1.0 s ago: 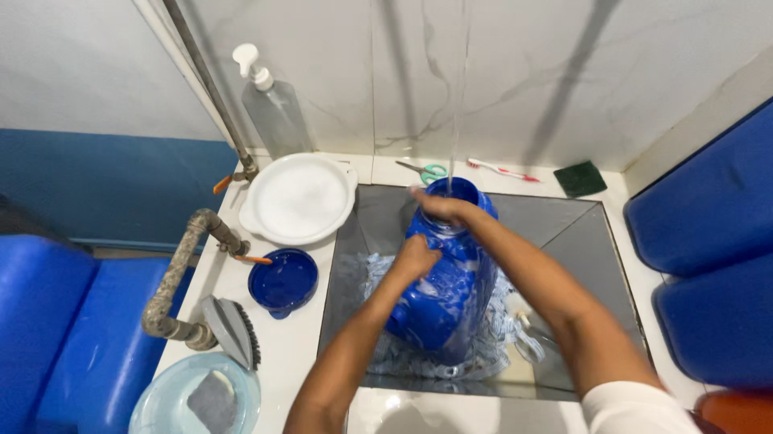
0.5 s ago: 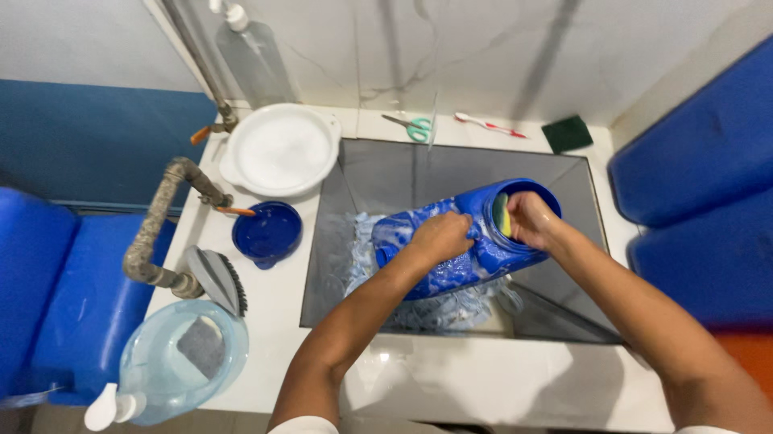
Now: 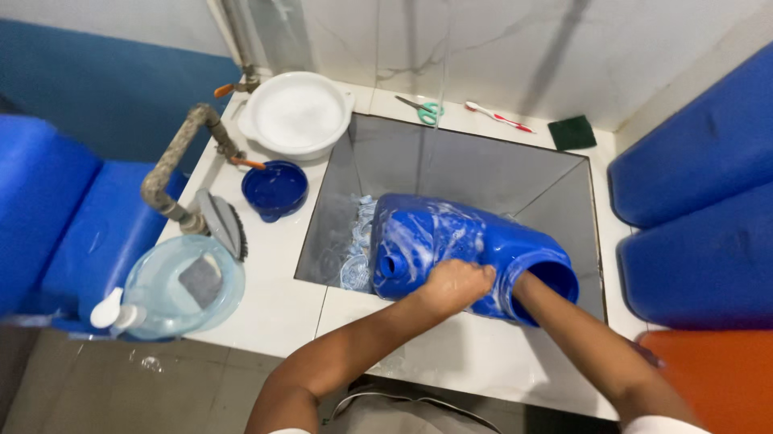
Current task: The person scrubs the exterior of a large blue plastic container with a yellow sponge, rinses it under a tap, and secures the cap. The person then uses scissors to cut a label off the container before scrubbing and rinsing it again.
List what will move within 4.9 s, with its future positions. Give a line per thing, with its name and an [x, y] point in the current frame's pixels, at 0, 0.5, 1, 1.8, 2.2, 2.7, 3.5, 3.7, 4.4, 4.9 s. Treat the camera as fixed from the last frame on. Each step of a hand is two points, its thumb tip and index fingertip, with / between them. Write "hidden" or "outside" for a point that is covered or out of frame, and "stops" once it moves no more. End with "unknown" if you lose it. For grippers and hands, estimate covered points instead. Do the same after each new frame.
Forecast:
large blue plastic jerrycan: [465, 256] [467, 243] [475, 247] [447, 246] [426, 233] [419, 210] [424, 209] [423, 207] [442, 199] [421, 209]
yellow sponge: hidden hidden hidden hidden [385, 122] [298, 105] stops
left hand: [478, 280]/[479, 274] [465, 302]/[458, 311] [467, 299]/[462, 308] [454, 246]/[449, 235] [419, 208]/[411, 197] [402, 177]/[392, 191] [398, 142]/[400, 167] [399, 122]/[406, 151] [449, 149]/[440, 152] [409, 166]/[396, 172]
right hand: [480, 243]/[468, 251] [456, 244]/[445, 248] [457, 238]/[446, 238] [500, 255]/[499, 250] [413, 126]/[420, 129] [424, 109]/[419, 112] [428, 109]/[419, 118] [427, 108]/[421, 117] [426, 121]/[416, 126] [428, 110]/[423, 115]

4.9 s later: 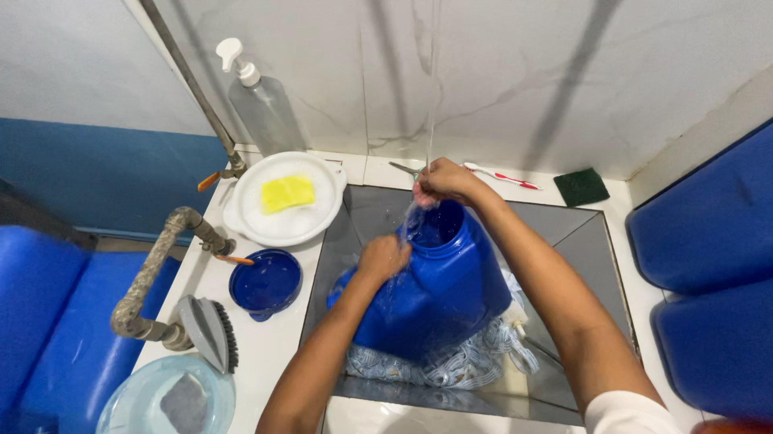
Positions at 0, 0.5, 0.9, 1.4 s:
large blue plastic jerrycan: [425, 289] [418, 309] [418, 309] [340, 287]
scissors with mint green handles: [412, 172] [412, 185] [450, 207] [547, 277]
left hand: [408, 244]/[396, 249] [375, 296]/[367, 280] [393, 309]/[389, 290] [217, 256]/[201, 246]
right hand: [424, 184]/[419, 189] [420, 194]/[424, 188] [461, 220]/[465, 211] [562, 295]/[561, 273]

